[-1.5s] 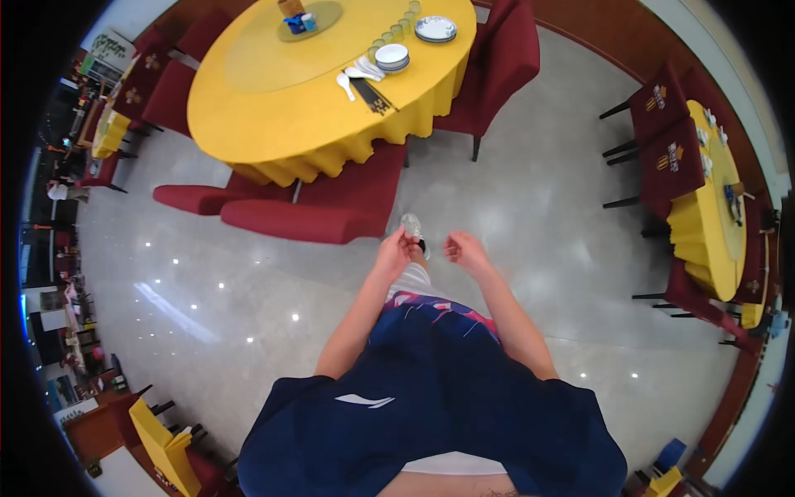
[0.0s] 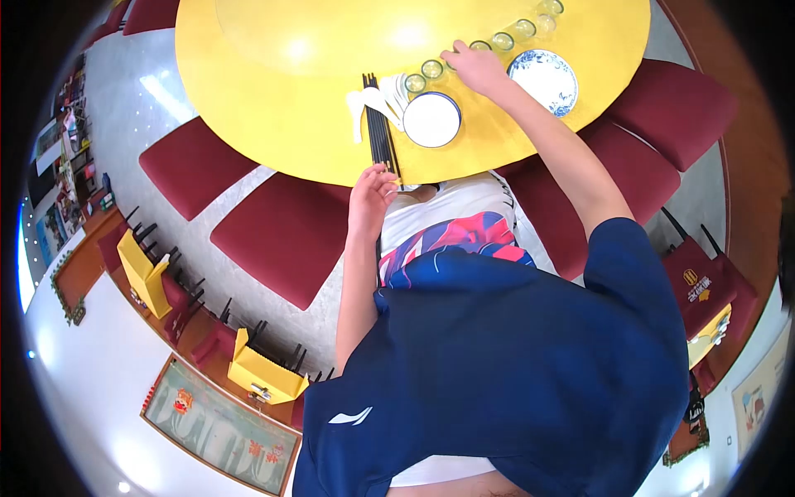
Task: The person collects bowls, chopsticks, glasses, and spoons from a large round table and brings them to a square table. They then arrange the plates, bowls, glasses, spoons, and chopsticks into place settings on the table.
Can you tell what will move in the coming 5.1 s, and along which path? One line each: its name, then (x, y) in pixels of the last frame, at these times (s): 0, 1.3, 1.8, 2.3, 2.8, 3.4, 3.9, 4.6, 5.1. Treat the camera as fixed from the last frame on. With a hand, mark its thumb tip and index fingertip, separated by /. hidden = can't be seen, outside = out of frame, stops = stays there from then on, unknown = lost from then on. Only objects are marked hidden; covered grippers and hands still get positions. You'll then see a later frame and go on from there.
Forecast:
clear drinking glass: (453, 60) (272, 235) (276, 231) (294, 236) (278, 238) (299, 231) (323, 214) (316, 208) (294, 244)
clear drinking glass: (415, 86) (407, 84) (368, 123) (369, 143) (348, 147) (368, 138) (358, 136) (358, 133) (328, 175)
clear drinking glass: (432, 71) (432, 71) (432, 71) (432, 71) (430, 71) (392, 138) (387, 148) (384, 142) (352, 175)
clear drinking glass: (479, 50) (479, 50) (479, 50) (479, 50) (479, 50) (479, 50) (478, 52) (420, 156) (367, 198)
left hand: (372, 172)/(383, 168) (344, 161)/(351, 156) (341, 154)/(362, 136) (356, 160)/(369, 141) (324, 172)/(347, 149) (346, 157)/(370, 133) (349, 162)/(359, 141) (341, 156)/(361, 132) (333, 193)/(338, 175)
right hand: (464, 65)/(447, 53) (411, 92)/(406, 75) (368, 134)/(355, 112) (367, 165)/(346, 146) (433, 79)/(420, 64) (384, 160)/(369, 131) (481, 59)/(470, 41) (411, 172)/(405, 145) (349, 222)/(353, 176)

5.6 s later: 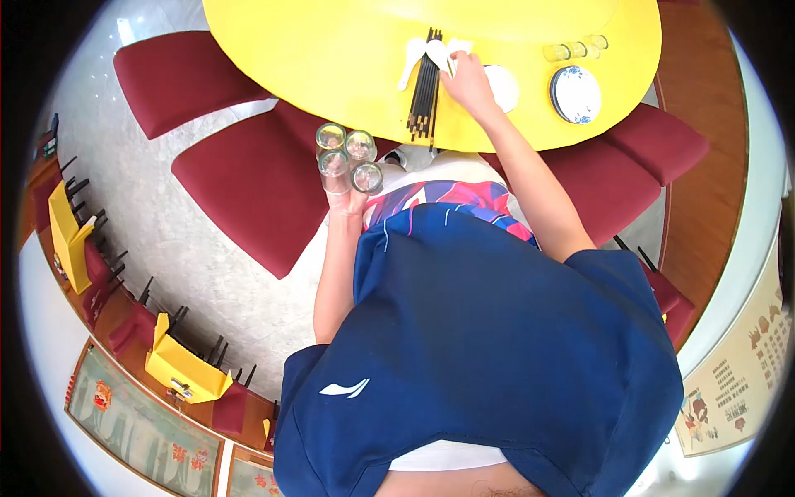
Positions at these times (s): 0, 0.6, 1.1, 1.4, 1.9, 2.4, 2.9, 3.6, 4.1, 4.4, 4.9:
clear drinking glass: (334, 170) (304, 186) (323, 177) (361, 176) (393, 186) (417, 149) (418, 144) (419, 142) (421, 144) (419, 151) (417, 153)
clear drinking glass: (330, 138) (298, 158) (319, 147) (358, 147) (388, 162) (411, 134) (413, 130) (415, 127) (416, 128) (414, 134) (412, 136)
clear drinking glass: (360, 147) (321, 164) (347, 151) (389, 149) (424, 156) (440, 123) (442, 120) (444, 118) (446, 119) (443, 126) (441, 128)
clear drinking glass: (366, 178) (329, 192) (356, 180) (398, 174) (435, 180) (448, 141) (450, 137) (452, 134) (453, 136) (451, 143) (449, 145)
left hand: (340, 158)/(339, 140) (305, 176)/(308, 159) (325, 164)/(324, 149) (365, 162)/(362, 149) (389, 166)/(399, 163) (420, 139)/(417, 146) (422, 135)/(420, 141) (424, 133)/(419, 139) (425, 135)/(421, 138) (424, 143)/(417, 142) (422, 144)/(415, 143)
right hand: (443, 71)/(454, 58) (457, 55)/(476, 55) (461, 57)/(473, 57) (465, 55)/(472, 59) (474, 53)/(486, 58) (481, 49)/(470, 33) (472, 50)/(461, 34) (481, 55)/(477, 47) (478, 55)/(462, 40) (479, 57)/(465, 42) (477, 58)/(469, 49)

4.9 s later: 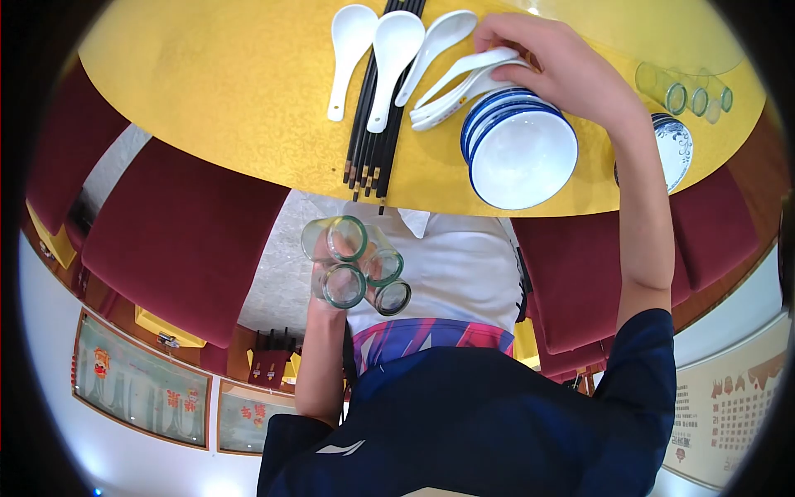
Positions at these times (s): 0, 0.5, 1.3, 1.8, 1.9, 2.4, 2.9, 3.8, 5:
clear drinking glass: (340, 285) (344, 280) (353, 278) (355, 281) (355, 280) (352, 277) (337, 274) outside (269, 426)
clear drinking glass: (335, 240) (341, 236) (347, 235) (348, 237) (349, 236) (345, 232) (330, 223) (298, 496) (257, 420)
clear drinking glass: (380, 258) (384, 256) (391, 262) (392, 264) (394, 264) (391, 260) (375, 251) (360, 475) (262, 417)
clear drinking glass: (390, 296) (395, 293) (405, 286) (406, 288) (407, 288) (405, 285) (404, 289) outside (272, 427)
stack of white ceramic spoons: (470, 82) (468, 76) (537, 114) (527, 144) (527, 143) (522, 131) (562, 82) (646, 169) (236, 438)
left hand: (347, 276)/(345, 241) (346, 267)/(348, 240) (357, 268)/(355, 248) (355, 284)/(356, 232) (361, 270)/(358, 245) (358, 264)/(357, 242) (333, 251)/(350, 218) outside/(310, 469) (263, 423)/(258, 413)
right hand: (501, 70)/(486, 45) (520, 71)/(488, 43) (583, 108)/(602, 77) (584, 138)/(591, 114) (583, 137)/(587, 113) (557, 105)/(556, 87) (653, 92)/(603, 44) (715, 262)/(700, 210) (242, 454)/(234, 447)

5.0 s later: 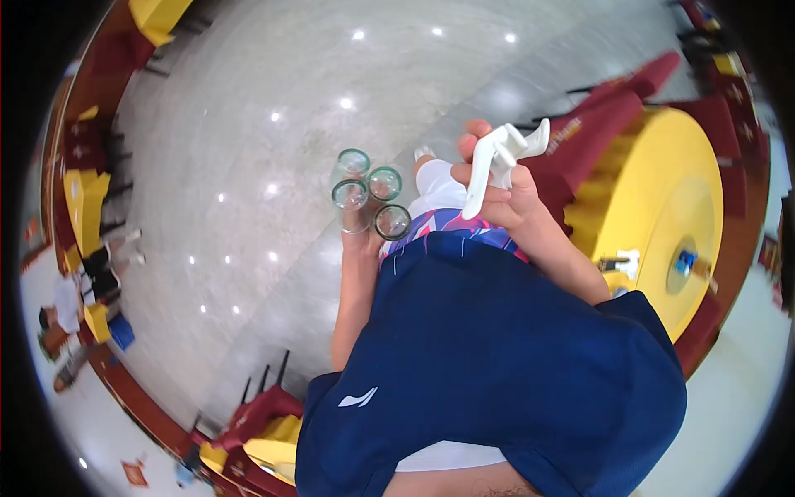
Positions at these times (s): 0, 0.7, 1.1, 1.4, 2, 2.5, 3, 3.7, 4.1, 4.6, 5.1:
clear drinking glass: (352, 204) (211, 62) (172, 33) (154, 4) hidden hidden hidden hidden hidden hidden hidden
clear drinking glass: (352, 168) (210, 53) (170, 28) (150, 5) hidden hidden hidden hidden hidden hidden hidden
clear drinking glass: (383, 185) (223, 40) (175, 17) outside hidden hidden hidden hidden hidden hidden hidden
clear drinking glass: (393, 221) (235, 51) (185, 19) outside hidden hidden hidden hidden hidden hidden hidden
stack of white ceramic spoons: (502, 155) outside outside hidden hidden hidden hidden hidden hidden hidden hidden
left hand: (354, 184)/(359, 168) (209, 52)/(215, 50) (168, 27)/(171, 26) outside unknown
right hand: (502, 165)/(483, 129) outside outside unknown

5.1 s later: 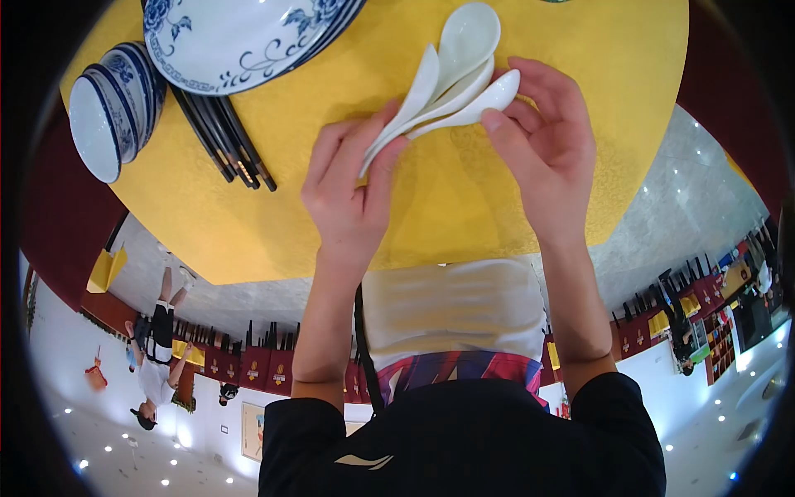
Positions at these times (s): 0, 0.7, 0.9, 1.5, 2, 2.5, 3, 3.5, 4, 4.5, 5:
stack of white ceramic spoons: (450, 84) (455, 78) (457, 77) (428, 52) (424, 51) (429, 76) stops
left hand: (397, 138)/(390, 110) (401, 137)/(400, 105) (404, 135)/(401, 102) (434, 125)/(400, 54) (411, 116)/(381, 62) (400, 183)/(343, 123) (360, 286)/(367, 259) (467, 353)/(472, 344) (380, 322)/(383, 316) (450, 353)/(446, 352) (426, 393)/(424, 391)
right hand: (486, 122)/(515, 64) (497, 118)/(520, 64) (500, 116)/(522, 64) (454, 89)/(494, 17) (469, 83)/(487, 55) (513, 211)/(521, 169) (452, 357)/(457, 349) (346, 356)/(341, 352) (373, 387)/(372, 383) (366, 382)/(366, 378) (369, 374)/(369, 371)

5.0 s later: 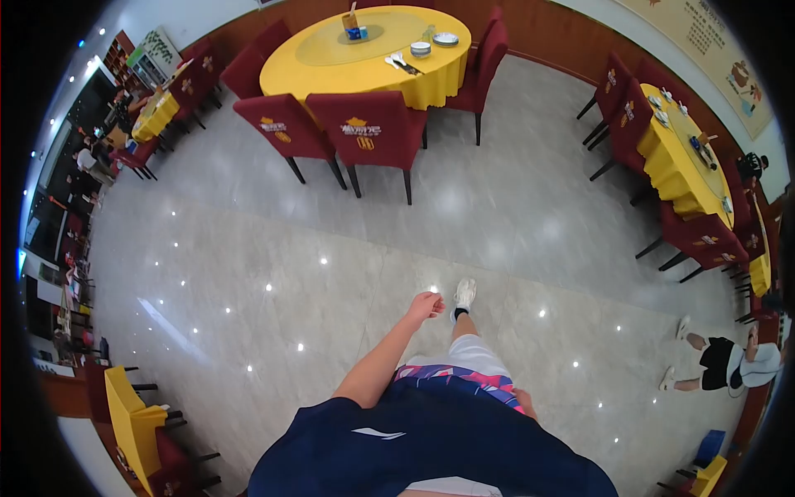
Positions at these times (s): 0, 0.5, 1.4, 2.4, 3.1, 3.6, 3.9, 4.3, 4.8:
left hand: (439, 294)/(441, 300) (386, 229)/(389, 236) (415, 151)/(420, 154) (524, 235)/(529, 237) (551, 344)/(549, 340) (530, 429)/(531, 431) (524, 456)/(527, 455) outside outside
right hand: (517, 389)/(514, 388) (537, 235)/(533, 238) (504, 116)/(502, 120) (457, 132)/(457, 138) (447, 248)/(448, 250) (391, 414)/(394, 411) (391, 472)/(393, 468) outside/(372, 496) outside

